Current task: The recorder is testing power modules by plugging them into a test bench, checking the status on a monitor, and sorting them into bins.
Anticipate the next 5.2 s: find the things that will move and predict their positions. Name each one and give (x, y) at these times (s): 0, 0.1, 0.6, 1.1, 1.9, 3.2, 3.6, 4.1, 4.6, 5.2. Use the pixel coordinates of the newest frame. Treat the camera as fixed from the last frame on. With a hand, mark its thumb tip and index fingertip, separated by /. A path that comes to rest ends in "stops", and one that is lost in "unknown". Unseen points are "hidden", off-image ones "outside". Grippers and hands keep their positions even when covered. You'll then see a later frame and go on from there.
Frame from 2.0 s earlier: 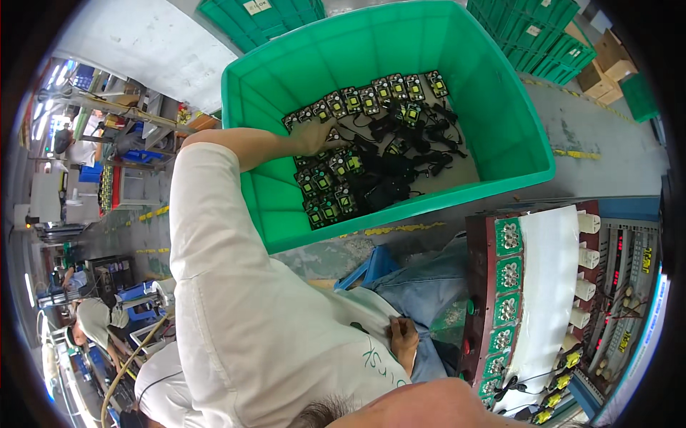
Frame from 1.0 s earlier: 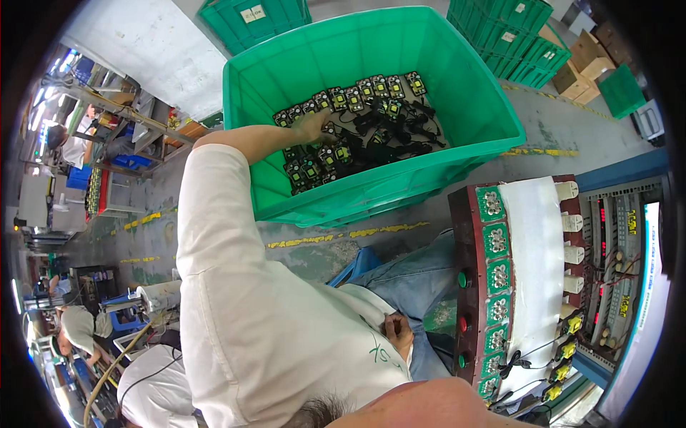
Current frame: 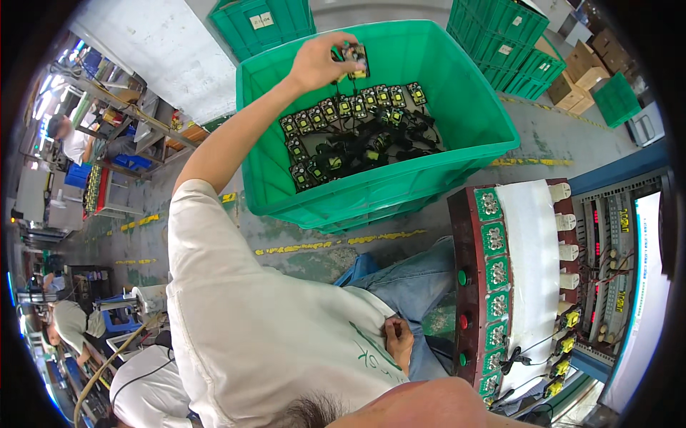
yellow power module with black cable: hidden hidden hidden hidden hidden (391, 108) (398, 65) outside (573, 182) (570, 177)
yellow power module with black cable: hidden hidden hidden hidden hidden (407, 116) (419, 78) (566, 34) (574, 216) (570, 213)
yellow power module with black cable: (341, 61) (336, 48) outside (365, 152) (374, 351) (362, 331) (353, 338) (341, 346) (367, 351) (394, 347)
yellow power module with black cable: (357, 60) (353, 46) outside (482, 324) (401, 347) (389, 331) (382, 340) (371, 352) (393, 364) (417, 361)
left hand: (361, 69)/(356, 46) (358, 56)/(353, 31) outside (453, 339)/(500, 315) (387, 114)/(372, 114) (399, 124)/(388, 105) (409, 79)/(409, 77) (523, 6)/(526, 9) (575, 199)/(568, 203) (572, 199)/(565, 196)
right hand: (389, 324)/(388, 324) (389, 324)/(388, 323) (399, 324)/(401, 320) (429, 352)/(477, 310) (371, 368)/(381, 342) (362, 350)/(371, 328) (355, 357)/(365, 335) (346, 364)/(357, 341) (363, 366)/(382, 348) (388, 363)/(407, 346)

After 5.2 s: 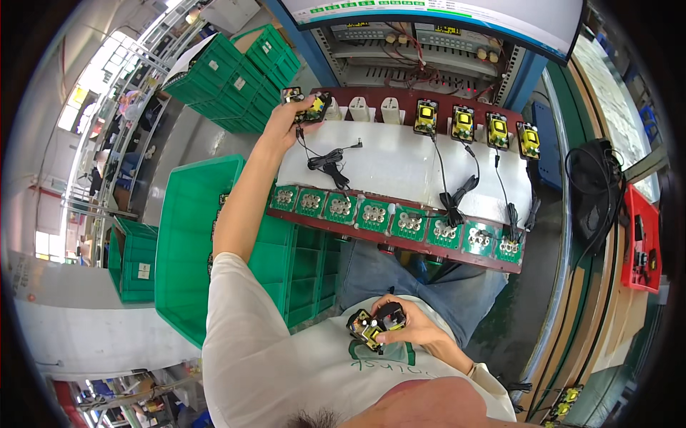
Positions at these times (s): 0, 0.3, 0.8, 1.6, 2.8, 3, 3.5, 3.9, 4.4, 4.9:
yellow power module with black cable: (292, 97) (303, 98) (300, 106) (306, 107) (296, 109) stops
yellow power module with black cable: (366, 330) (363, 282) (360, 98) (355, 108) stops
yellow power module with black cable: (390, 317) (394, 277) (397, 91) (397, 90) (390, 107) stops
left hand: (312, 98)/(314, 102) (313, 95)/(314, 105) (294, 90)/(306, 105) (299, 93)/(304, 97) (332, 145)/(321, 151) (348, 181)/(335, 186) (295, 155)/(288, 165) (310, 183)/(300, 190) (317, 185)/(311, 188) (314, 171)/(314, 169)
right hand: (377, 342)/(374, 318) (369, 296)/(375, 273) (372, 90)/(379, 97) (381, 97)/(401, 87) (385, 127)/(385, 114) (374, 234)/(367, 229) (394, 208)/(390, 201) (394, 209)/(386, 202) (398, 210)/(392, 204) (354, 213)/(354, 214)

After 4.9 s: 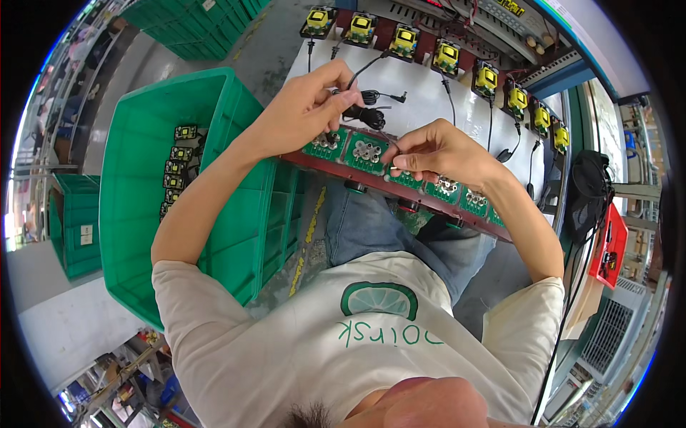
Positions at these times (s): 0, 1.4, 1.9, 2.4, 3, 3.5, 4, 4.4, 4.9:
left hand: (354, 102)/(350, 99) (326, 81)/(320, 82) (288, 102)/(282, 67) (273, 122)/(272, 105) (271, 76)/(267, 81) (285, 67)/(289, 75) (280, 68)/(288, 71) (277, 67)/(286, 72) (273, 77)/(263, 69)
right hand: (396, 164)/(392, 164) (376, 137)/(390, 135) (377, 103)/(382, 103) (332, 120)/(334, 125) (335, 118)/(340, 121) (294, 112)/(297, 109) (296, 108)/(291, 104) (301, 114)/(298, 110) (286, 122)/(295, 112)

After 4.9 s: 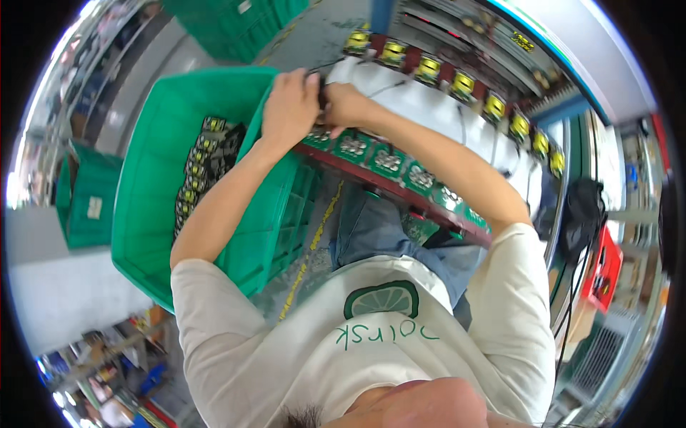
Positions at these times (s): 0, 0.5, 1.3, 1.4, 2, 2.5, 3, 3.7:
yellow power module with black cable: (494, 106) (494, 106) (494, 106) (494, 106) (494, 106) (494, 106) (494, 106) (490, 89)
left hand: (313, 84)/(304, 76) (351, 213)/(345, 208) (416, 155)/(428, 141) (424, 149)/(437, 137) (449, 177)/(438, 172) (522, 226)/(504, 215) (514, 208)/(502, 198) (509, 102)/(494, 81)
right hand: (317, 126)/(324, 119) (410, 274)/(407, 257) (492, 199)/(501, 202) (482, 206)/(494, 210) (498, 184)/(506, 190) (525, 231)/(524, 241) (530, 220)/(535, 229) (553, 138)/(549, 140)

